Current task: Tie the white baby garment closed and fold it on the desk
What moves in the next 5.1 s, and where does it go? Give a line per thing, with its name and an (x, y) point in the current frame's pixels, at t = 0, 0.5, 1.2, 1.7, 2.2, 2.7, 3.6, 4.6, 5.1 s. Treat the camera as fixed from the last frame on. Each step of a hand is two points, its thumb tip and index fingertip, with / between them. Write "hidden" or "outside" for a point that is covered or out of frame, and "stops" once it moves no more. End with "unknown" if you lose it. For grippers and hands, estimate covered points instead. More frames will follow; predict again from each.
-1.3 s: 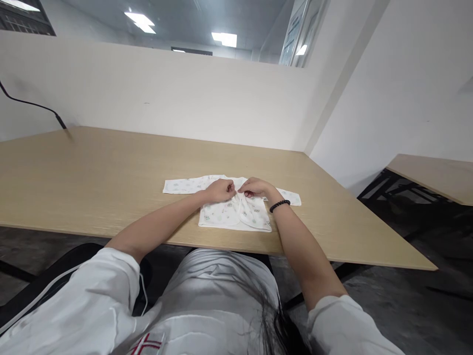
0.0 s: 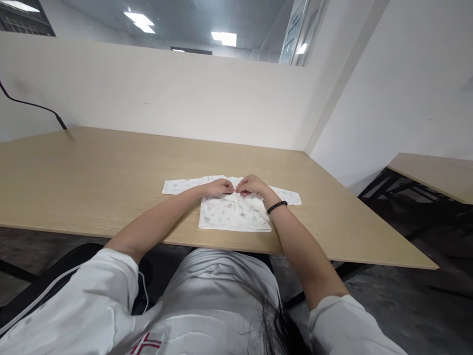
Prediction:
left hand: (236, 193)/(229, 195) (236, 193)/(231, 196) (234, 192)/(230, 196) (233, 192)/(231, 193) (233, 194)/(223, 195) (240, 205)/(237, 203) (232, 201)/(225, 202) (234, 204)/(232, 207) (235, 205)/(231, 207)
right hand: (236, 194)/(238, 190) (235, 191)/(236, 189) (232, 195)/(236, 192) (232, 195)/(238, 193) (234, 205)/(242, 200) (248, 199)/(243, 197) (242, 200)/(239, 193) (235, 204)/(235, 195) (236, 205)/(236, 195)

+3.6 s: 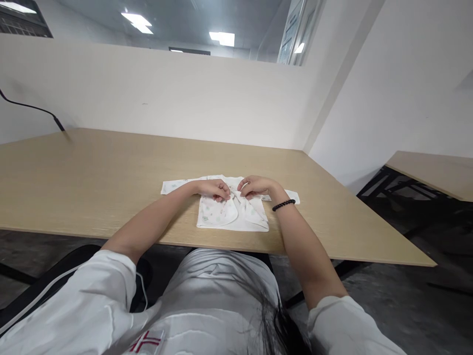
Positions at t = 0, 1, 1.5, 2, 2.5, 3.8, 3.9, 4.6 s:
left hand: (231, 201)/(224, 202) (233, 203)/(231, 206) (234, 204)/(230, 207) (235, 205)/(232, 205) (234, 205)/(234, 203) (234, 201)/(231, 200) (233, 203)/(230, 201) (226, 184)/(225, 176)
right hand: (241, 199)/(238, 192) (234, 203)/(234, 194) (235, 204)/(235, 195) (236, 204)/(238, 194) (236, 202)/(236, 199) (234, 204)/(236, 199) (234, 205)/(236, 200) (242, 213)/(242, 212)

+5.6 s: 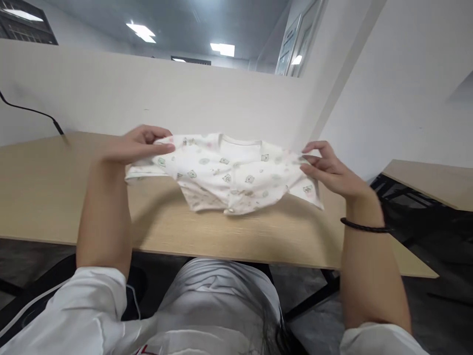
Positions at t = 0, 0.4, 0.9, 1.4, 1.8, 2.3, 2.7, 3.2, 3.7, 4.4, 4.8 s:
white patterned baby garment: (231, 176) (234, 171) (229, 216) (229, 215) (228, 216) (230, 213) (227, 214) (227, 213) (225, 231) (227, 218) (227, 217)
left hand: (179, 151)/(175, 154) (189, 142)/(186, 142) (177, 237)/(185, 219) (162, 216)/(158, 210) (147, 202)/(145, 201) (213, 235)/(207, 193) (199, 235)/(204, 225) (198, 250)/(206, 226) (183, 251)/(203, 240) (199, 209)/(189, 194) (204, 219)/(205, 208)
right hand: (301, 171)/(298, 162) (295, 162)/(291, 166) (284, 228)/(276, 208) (283, 225)/(288, 216) (295, 203)/(299, 200) (350, 224)/(338, 221) (248, 230)/(243, 224) (244, 240)/(242, 234) (269, 263)/(255, 243) (262, 210)/(270, 201) (257, 222)/(253, 214)

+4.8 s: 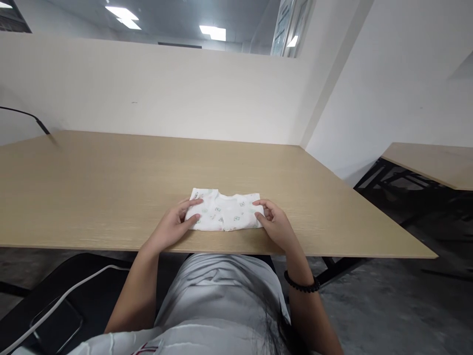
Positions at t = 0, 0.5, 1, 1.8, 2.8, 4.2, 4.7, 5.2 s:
white patterned baby garment: (225, 211) (224, 213) (226, 211) (227, 213) (227, 216) (226, 316) (225, 304) (239, 282)
left hand: (201, 215)/(203, 203) (196, 211)/(199, 201) (233, 234)/(231, 211) (208, 233)/(192, 201) (216, 258)/(215, 221) (218, 299)/(230, 293) (220, 265)/(222, 276) unknown
right hand: (257, 214)/(253, 206) (260, 217)/(249, 203) (232, 218)/(232, 200) (260, 225)/(265, 209) (245, 257)/(244, 220) (229, 286)/(230, 288) (248, 285)/(240, 290) (320, 264)/(315, 267)

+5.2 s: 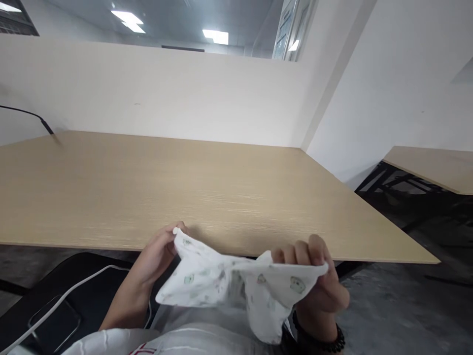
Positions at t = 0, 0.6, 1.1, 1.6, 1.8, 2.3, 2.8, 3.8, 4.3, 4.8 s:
white patterned baby garment: (236, 283) (251, 298) (242, 294) (245, 302) (245, 304) (246, 307) (244, 304) (235, 306) (236, 305) (227, 301)
right hand: (318, 266)/(313, 269) (266, 244)/(261, 250) (277, 234)/(278, 243) (313, 258)/(307, 270) (324, 265)/(310, 289) (341, 335)/(325, 325) (328, 303)/(315, 297) (308, 328)/(288, 318) (317, 321)/(305, 312) (289, 349)/(281, 329)

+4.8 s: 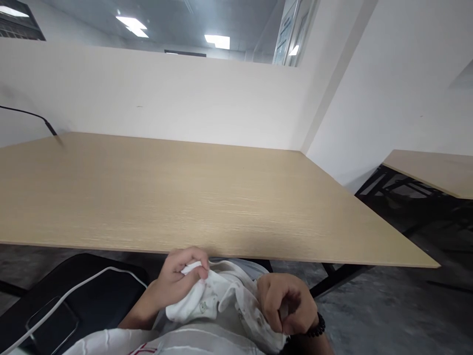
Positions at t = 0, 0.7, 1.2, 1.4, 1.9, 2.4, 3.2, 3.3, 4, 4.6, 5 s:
white patterned baby garment: (227, 302) (232, 312) (230, 307) (230, 306) (233, 306) (250, 259) (225, 214) stops
left hand: (209, 265)/(206, 273) (207, 315)/(228, 288) unknown
right hand: (288, 351)/(281, 331) (268, 308)/(256, 314) unknown

